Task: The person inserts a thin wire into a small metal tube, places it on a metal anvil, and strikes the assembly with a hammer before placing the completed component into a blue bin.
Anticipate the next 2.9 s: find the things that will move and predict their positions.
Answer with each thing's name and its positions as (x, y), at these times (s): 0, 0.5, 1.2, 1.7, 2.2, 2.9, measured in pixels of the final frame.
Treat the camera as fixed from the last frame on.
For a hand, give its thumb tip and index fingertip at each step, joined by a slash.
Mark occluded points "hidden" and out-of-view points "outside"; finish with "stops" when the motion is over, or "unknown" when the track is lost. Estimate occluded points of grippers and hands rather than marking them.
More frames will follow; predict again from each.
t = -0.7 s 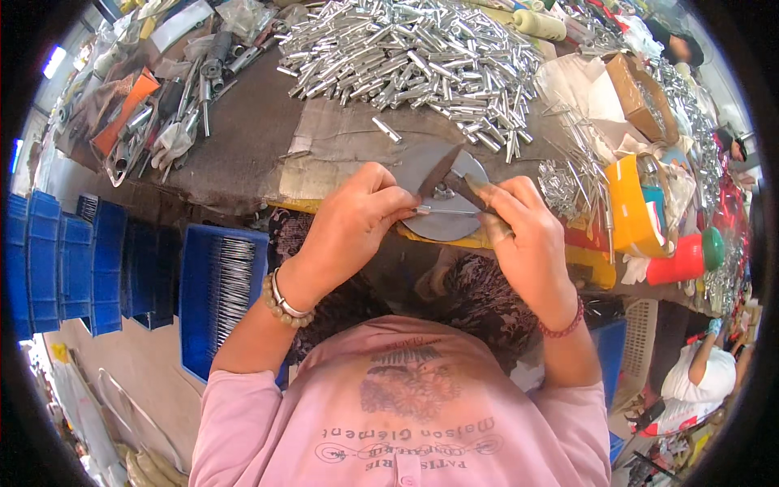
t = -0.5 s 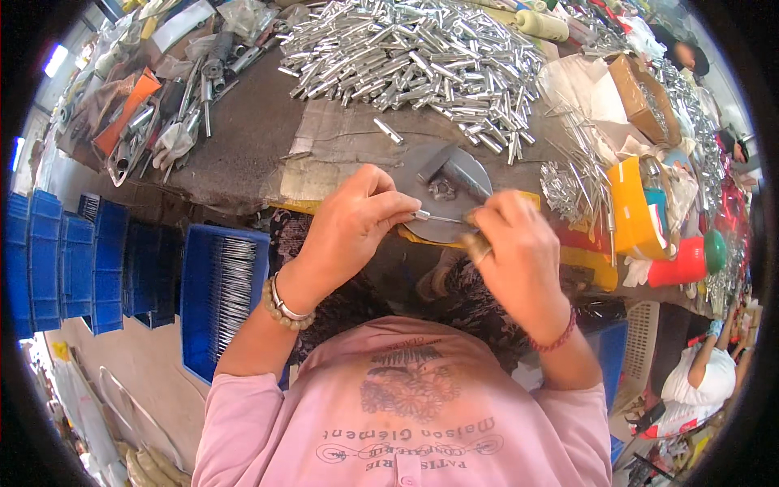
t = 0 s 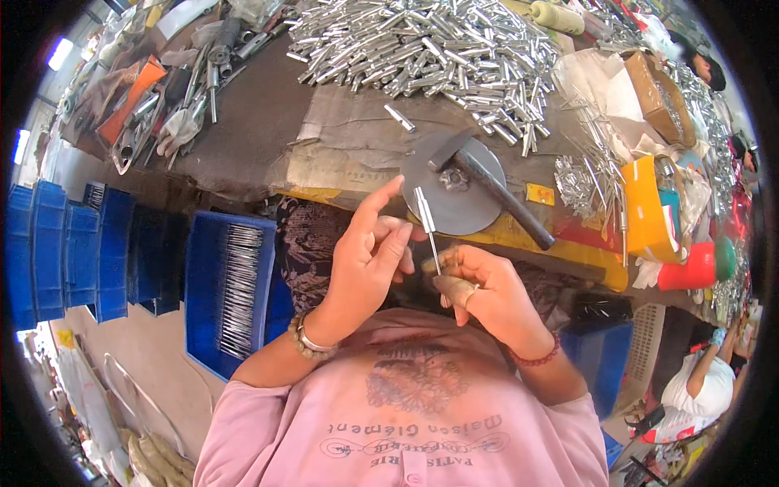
metal tube with inserted wire: (428, 226) (326, 222) hidden hidden hidden hidden
small silver metal tube: (399, 117) (399, 117) (399, 117) (399, 117) (395, 126) (419, 200)
left hand: (405, 230)/(394, 182) (315, 222)/(288, 189) (242, 252)/(233, 253) (204, 180)/(206, 177) (385, 132)/(396, 121) (410, 207)/(415, 193)
right hand: (436, 281)/(428, 272) (470, 238)/(461, 211) (491, 215)/(487, 196) (465, 240)/(453, 221) (576, 192)/(574, 181) (493, 229)/(492, 222)

